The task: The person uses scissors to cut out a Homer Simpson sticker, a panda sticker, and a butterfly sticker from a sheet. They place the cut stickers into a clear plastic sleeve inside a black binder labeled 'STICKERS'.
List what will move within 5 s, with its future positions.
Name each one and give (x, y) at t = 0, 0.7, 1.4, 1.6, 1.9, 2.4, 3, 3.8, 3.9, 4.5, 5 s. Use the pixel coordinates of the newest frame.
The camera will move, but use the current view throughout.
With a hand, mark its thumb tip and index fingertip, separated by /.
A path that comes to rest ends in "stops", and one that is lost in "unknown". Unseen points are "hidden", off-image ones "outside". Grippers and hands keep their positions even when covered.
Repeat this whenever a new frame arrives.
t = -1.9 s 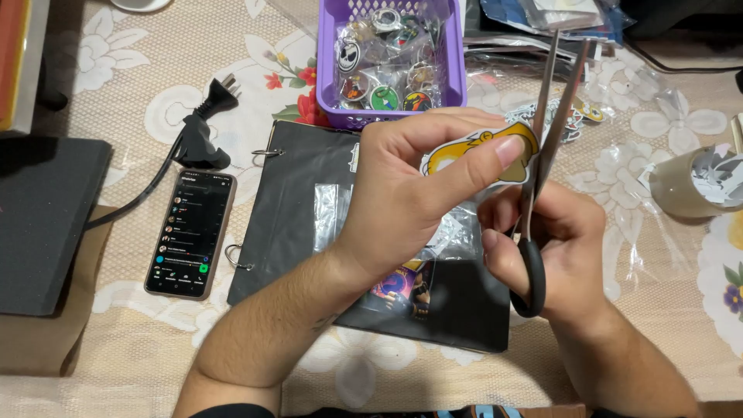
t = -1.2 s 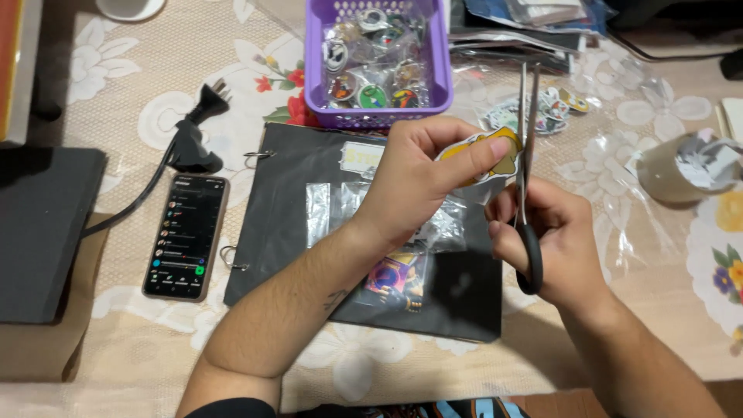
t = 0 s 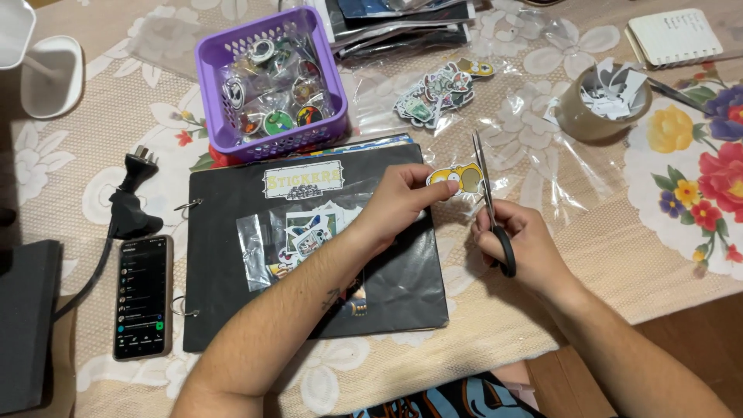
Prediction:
black-handled scissors: (490, 211) (518, 194) (495, 212) (495, 219) (494, 220) (485, 229) (492, 234) (633, 254) (685, 239) (659, 202) (659, 202)
Homer Simpson sticker: (456, 180) (453, 213) (439, 243) (438, 248) (437, 249) (437, 253) (413, 245) (429, 268) (429, 274) (461, 312) (459, 291)
thin white paper scrap: hidden hidden hidden hidden hidden hidden (451, 227) (457, 217) (457, 217) (499, 243) (487, 238)
left hand: (463, 187)/(455, 193) (453, 218)/(448, 217) (443, 252)/(446, 231) (442, 255)/(446, 234) (440, 254)/(444, 234) (436, 243)/(442, 237) (417, 237)/(423, 234) (438, 260)/(436, 262) (438, 269)/(437, 269) (473, 310)/(471, 309) (471, 289)/(468, 291)
right hand: (471, 237)/(478, 234) (483, 213)/(499, 215) (459, 240)/(479, 238) (459, 248)/(479, 246) (458, 246)/(478, 247) (451, 255)/(471, 254) (466, 276)/(482, 270) (616, 269)/(607, 220) (662, 239)/(681, 198) (503, 235)/(501, 206) (495, 245)/(485, 234)

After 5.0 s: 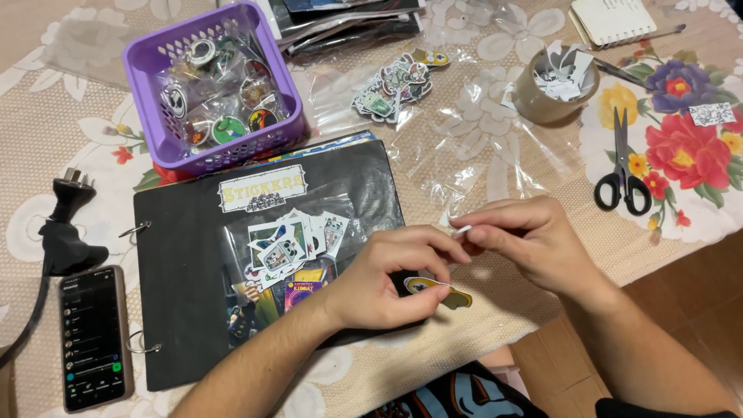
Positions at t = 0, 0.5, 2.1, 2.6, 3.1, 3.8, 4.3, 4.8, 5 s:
Homer Simpson sticker: (439, 291) (432, 274) (447, 235) (511, 232) (564, 230) (475, 181) (410, 83) (392, 90) (373, 72)
thin white paper scrap: (461, 232) (576, 98) hidden hidden hidden hidden hidden hidden hidden
left hand: (451, 288)/(448, 290) (442, 269)/(440, 272) (492, 185)/(495, 195) (523, 244)/(523, 219) (530, 198)/(534, 220) (490, 203)/(514, 174) (504, 216)/(526, 193) (496, 217)/(533, 193) (488, 211)/(528, 188)
right hand: (470, 237)/(458, 227) (576, 70)/(580, 69) (511, 196)/(502, 190) unknown

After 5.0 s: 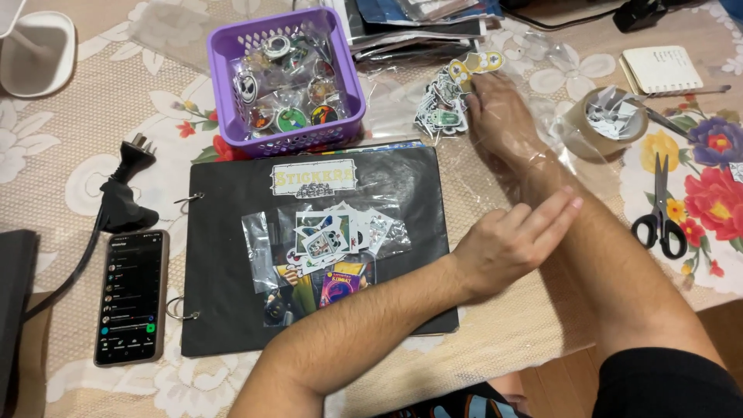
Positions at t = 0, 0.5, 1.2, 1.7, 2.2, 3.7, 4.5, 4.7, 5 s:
large clear plastic bag of cut stickers: (502, 128) (512, 157) (515, 129) (501, 136) stops
left hand: (532, 221)/(577, 203) (575, 247)/(573, 192) (483, 179)/(456, 138) (383, 271)/(365, 171) (367, 263)/(342, 187) (355, 274)/(333, 184) (338, 246)/(297, 170) (300, 229)/(293, 167) (295, 231)/(302, 170)
right hand: (471, 95)/(472, 109) (635, 197)/(627, 168) (483, 139)/(477, 109) (542, 238)/(530, 218) (400, 217)/(401, 183) (372, 230)/(370, 219) (358, 261)/(352, 237) (356, 264)/(347, 232) (356, 258)/(349, 234)

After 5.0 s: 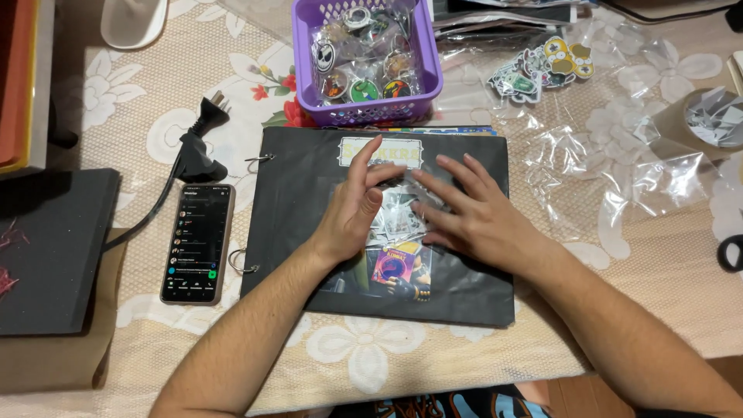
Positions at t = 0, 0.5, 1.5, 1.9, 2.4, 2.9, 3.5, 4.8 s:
panda sticker: (396, 219) (396, 219) (396, 219) (396, 219) (408, 220) (481, 179) (459, 200) (443, 172)
left hand: (374, 194)/(380, 138) (389, 198)/(396, 156) (396, 237)/(416, 191) (408, 237)/(418, 181) (409, 239)/(418, 180) (408, 239)/(418, 181) (466, 211)/(470, 190) (453, 173)/(447, 172)
right hand: (418, 234)/(415, 209) (414, 235)/(421, 209) (423, 233)/(419, 204) (426, 219)/(426, 198) (425, 217)/(431, 211) (503, 171)/(504, 176) (481, 194)/(483, 191) unknown

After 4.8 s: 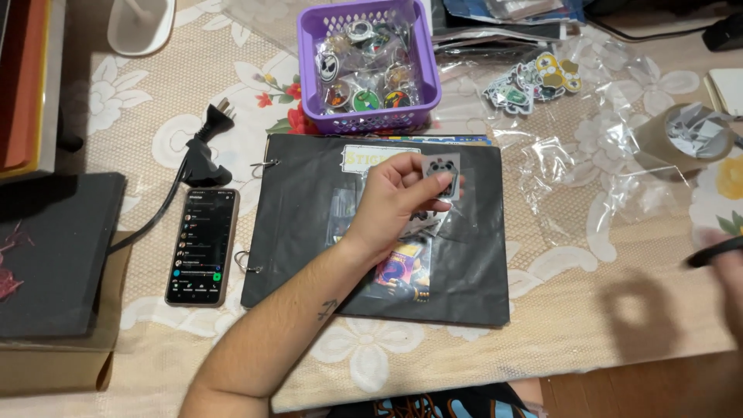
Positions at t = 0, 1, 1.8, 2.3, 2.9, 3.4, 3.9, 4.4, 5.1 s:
black-handled scissors: hidden (482, 189) (480, 190) (483, 185) (468, 191) (465, 189) (465, 185) (469, 191) (471, 185)
panda sticker: (441, 178) (457, 137) (445, 138) (447, 138) (430, 137) (428, 138) (427, 138) (435, 159) (443, 155)
left hand: (448, 178)/(442, 177) (463, 140)/(456, 159) (463, 141)/(446, 166) (468, 142)/(454, 165) (453, 143)/(423, 167) (451, 142)/(411, 169) (449, 143)/(409, 161) (453, 138)/(449, 145) (461, 138)/(454, 146)

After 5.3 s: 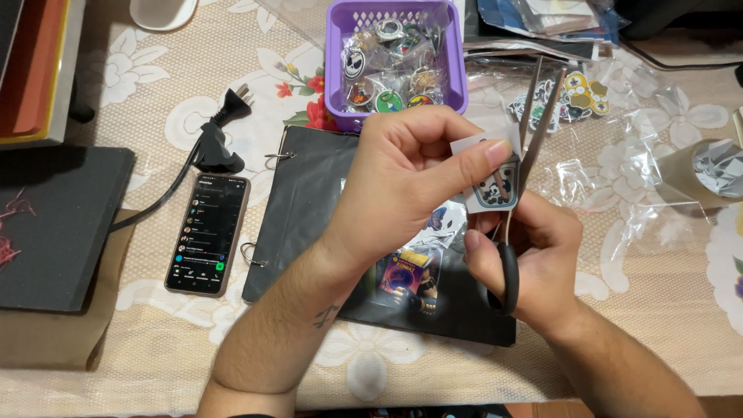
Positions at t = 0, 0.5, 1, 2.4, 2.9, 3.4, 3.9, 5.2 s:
black-handled scissors: (511, 203) (509, 202) (517, 199) (527, 198) (529, 195) (523, 198) (516, 201) (515, 203)
panda sticker: (488, 171) (484, 166) (497, 157) (507, 168) (507, 163) (494, 156) (482, 149) (478, 160)
left hand: (504, 150)/(491, 158) (498, 146)/(488, 159) (510, 154)/(501, 162) (514, 169)/(509, 178) (513, 164)/(513, 174) (501, 151)/(504, 164) (491, 141)/(494, 133) (496, 157)/(499, 145)
right hand: (467, 232)/(484, 237) (465, 235)/(486, 240) (469, 232)/(496, 244) (481, 228)/(501, 232) (481, 226)/(503, 238) (476, 231)/(503, 238) (472, 237)/(495, 241) (477, 241)/(494, 243)

